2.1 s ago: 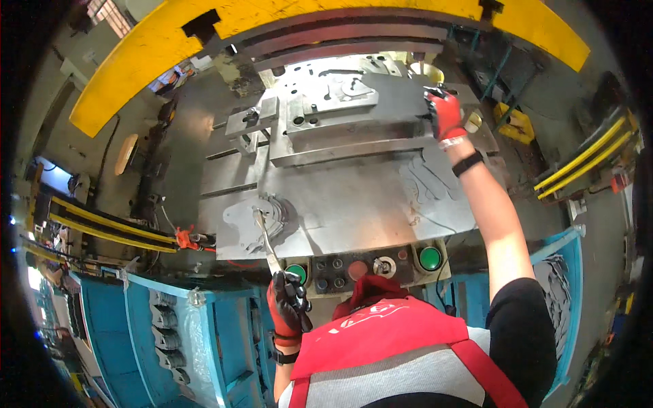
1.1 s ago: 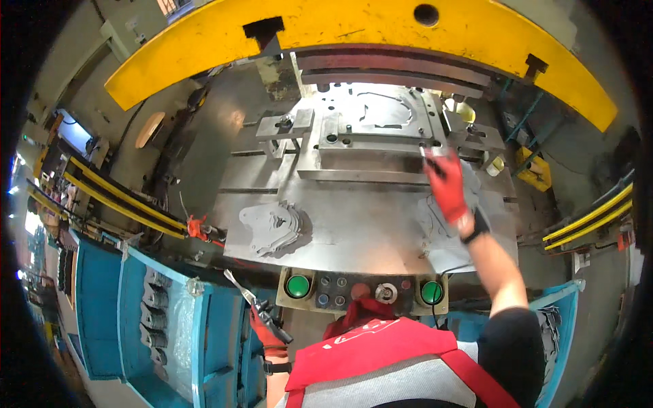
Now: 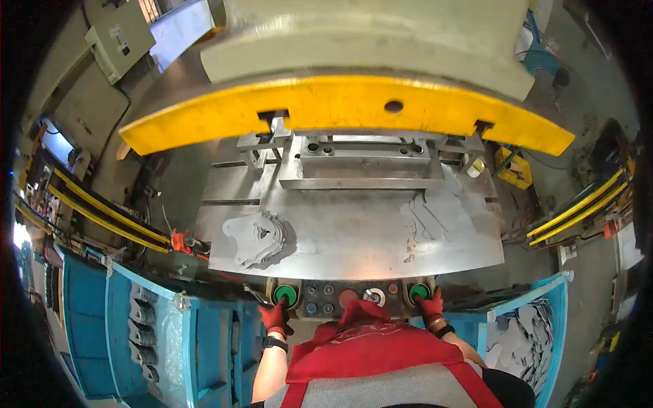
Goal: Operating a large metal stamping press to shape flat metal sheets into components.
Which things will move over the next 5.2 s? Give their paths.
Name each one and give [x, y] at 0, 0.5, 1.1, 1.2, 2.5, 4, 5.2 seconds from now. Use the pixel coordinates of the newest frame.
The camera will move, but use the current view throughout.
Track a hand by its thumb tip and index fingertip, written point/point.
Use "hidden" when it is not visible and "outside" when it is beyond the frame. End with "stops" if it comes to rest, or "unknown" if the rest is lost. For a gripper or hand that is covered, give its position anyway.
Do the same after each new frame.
long metal pliers: [260, 298] [255, 305] [315, 217] [325, 200] [251, 283] [223, 321] [263, 300]
flat shaped metal plate: [365, 120] [365, 120] [365, 120] [365, 120] [251, 238] stops
flat shaped metal plate: hidden hidden [441, 212] [440, 211] [429, 220] [365, 109] [367, 118]
left hand: [286, 298]/[260, 301] [265, 307]/[257, 306] [315, 226]/[332, 234] [323, 213]/[339, 223] [252, 292]/[270, 296] [228, 329]/[242, 326] [289, 299]/[263, 304]

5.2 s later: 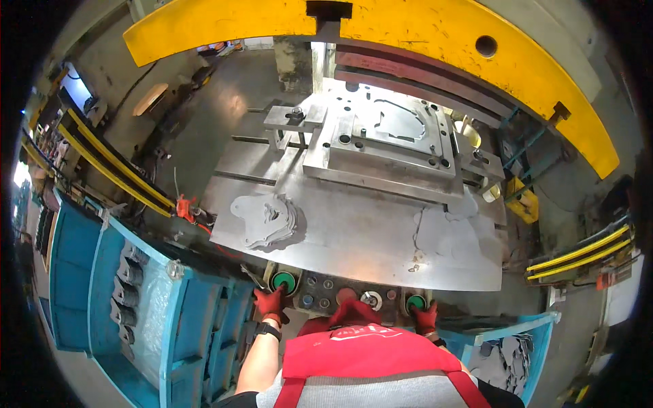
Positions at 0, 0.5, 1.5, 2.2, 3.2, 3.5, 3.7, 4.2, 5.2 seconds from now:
long metal pliers: [257, 283] [256, 281] [386, 151] [295, 224] [257, 268] [264, 267] [264, 266] [267, 258] [230, 279]
flat shaped metal plate: [399, 121] [399, 121] [399, 121] [311, 168] [257, 217] stops
flat shaped metal plate: hidden hidden hidden [464, 206] [459, 224] [463, 237] [463, 234] [467, 184] [399, 125]
left hand: [284, 286]/[256, 286] [282, 287]/[255, 286] [377, 154]/[386, 173] [289, 245]/[300, 258] [255, 281]/[268, 287] [262, 284]/[275, 290] [264, 282]/[279, 289] [266, 274]/[282, 281] [236, 290]/[246, 289]
right hand: [411, 309]/[434, 301] [410, 308]/[435, 302] [411, 314]/[428, 303] [452, 213]/[463, 201] [454, 239]/[472, 233] [467, 242]/[478, 239] [480, 239]/[484, 238] [488, 195]/[489, 186] [424, 144]/[425, 138]

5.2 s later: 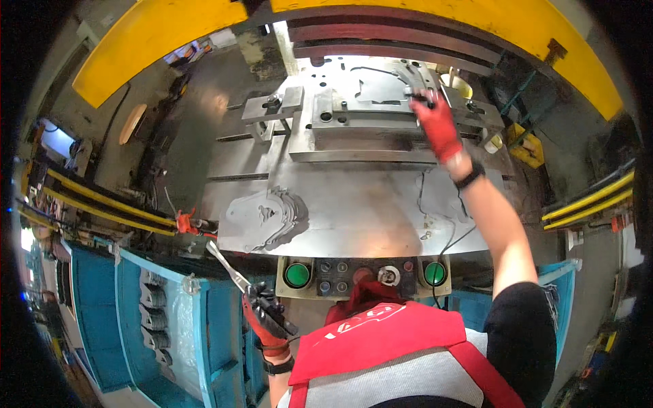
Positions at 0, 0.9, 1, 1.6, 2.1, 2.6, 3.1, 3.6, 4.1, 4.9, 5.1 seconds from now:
long metal pliers: [243, 284] [271, 275] [271, 275] [262, 286] [324, 193] [362, 110] [276, 248] [263, 270] [279, 263] [274, 268] [269, 279]
flat shaped metal plate: [381, 87] [381, 87] [381, 87] [381, 87] [381, 87] [381, 76] [283, 189] [256, 217] stops
flat shaped metal plate: hidden [472, 195] [472, 195] [472, 195] [472, 195] [472, 195] [473, 194] [482, 216] [493, 231] [446, 110] [407, 85]
left hand: [250, 293]/[261, 289] [295, 277]/[275, 282] [296, 277]/[276, 283] [270, 287]/[262, 288] [316, 213]/[336, 211] [356, 121]/[367, 141] [279, 270]/[295, 276] [271, 286]/[278, 288] [285, 287]/[293, 285] [276, 288]/[286, 280] [269, 295]/[285, 295]
right hand: [414, 105]/[414, 98] [429, 277]/[451, 265] [429, 277]/[451, 265] [430, 276]/[450, 267] [428, 277]/[449, 266] [437, 279]/[447, 272] [466, 214]/[478, 198] [475, 227]/[497, 227] [490, 246]/[489, 249] [467, 120]/[466, 109] [431, 83]/[431, 78]

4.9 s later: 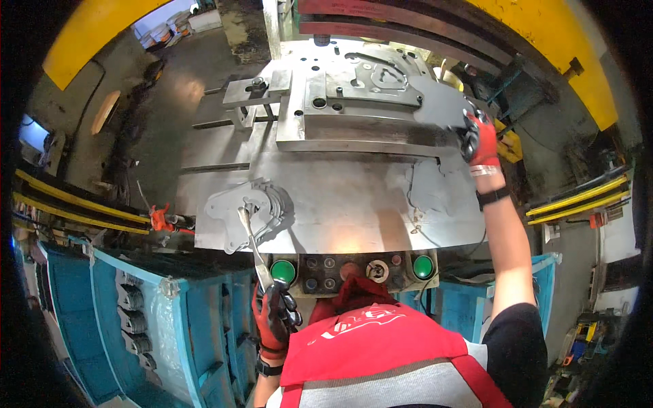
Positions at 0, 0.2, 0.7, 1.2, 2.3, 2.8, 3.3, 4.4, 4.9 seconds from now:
long metal pliers: [261, 269] [256, 282] [246, 292] [241, 294] [252, 273] [241, 272] [378, 96] [244, 276] [268, 270]
flat shaped metal plate: [442, 104] [400, 75] [379, 72] [237, 216] stops
left hand: [265, 291]/[273, 281] [258, 299]/[274, 298] [256, 309]/[270, 304] [250, 290]/[243, 288] [276, 273]/[259, 276] [264, 292]/[268, 276] [363, 101]/[374, 126] [250, 291]/[261, 293] [272, 300]/[271, 282]
right hand: [462, 116]/[462, 105] [426, 76]/[425, 71] [400, 69]/[406, 65] [459, 242]/[465, 235] [415, 268]/[430, 261] [416, 267]/[427, 258] [424, 272]/[428, 265] [416, 197]/[421, 180] [412, 207]/[432, 187]

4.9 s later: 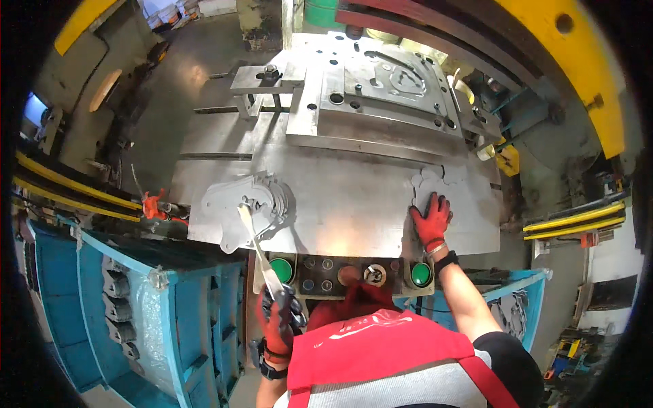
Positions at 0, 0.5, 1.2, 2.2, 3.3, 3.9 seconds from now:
long metal pliers: [267, 269] [290, 262] [301, 261] [367, 236] [265, 265] [224, 285]
flat shaped metal plate: [431, 201] [407, 222] [408, 238] [409, 266] [444, 120] [453, 105]
left hand: [271, 302]/[270, 282] [290, 290]/[294, 282] [305, 290]/[304, 275] [353, 266]/[368, 267] [296, 296]/[295, 278] [261, 309]/[259, 293]
right hand: [414, 212]/[435, 194] [391, 241]/[411, 216] [387, 266]/[395, 243] [434, 266]/[435, 259] [479, 135]/[475, 122] [482, 106]/[480, 101]

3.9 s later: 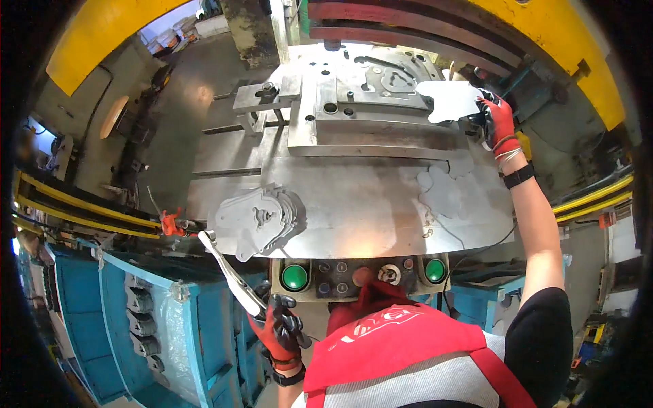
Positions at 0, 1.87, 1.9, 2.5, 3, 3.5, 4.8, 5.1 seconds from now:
long metal pliers: [240, 290] [223, 312] [221, 313] [220, 329] [240, 312] [263, 278] [234, 285] [352, 171]
flat shaped metal plate: [450, 100] [445, 109] [440, 103] [395, 70] [386, 78] stops
flat shaped metal plate: [445, 194] [445, 194] [445, 194] [445, 194] [445, 194] [445, 194] [451, 199] [457, 215]
left hand: [276, 311]/[273, 296] [251, 321]/[245, 311] [251, 321]/[245, 311] [244, 337]/[239, 325] [257, 314]/[248, 312] [290, 280]/[270, 280] [267, 303]/[258, 286] [349, 190]/[367, 201]
right hand: [479, 97]/[476, 93] [473, 113]/[465, 104] [471, 111]/[462, 102] [418, 64]/[420, 63] [425, 133]/[422, 118] [426, 274]/[442, 263] [448, 218]/[459, 202] [446, 232]/[455, 220]

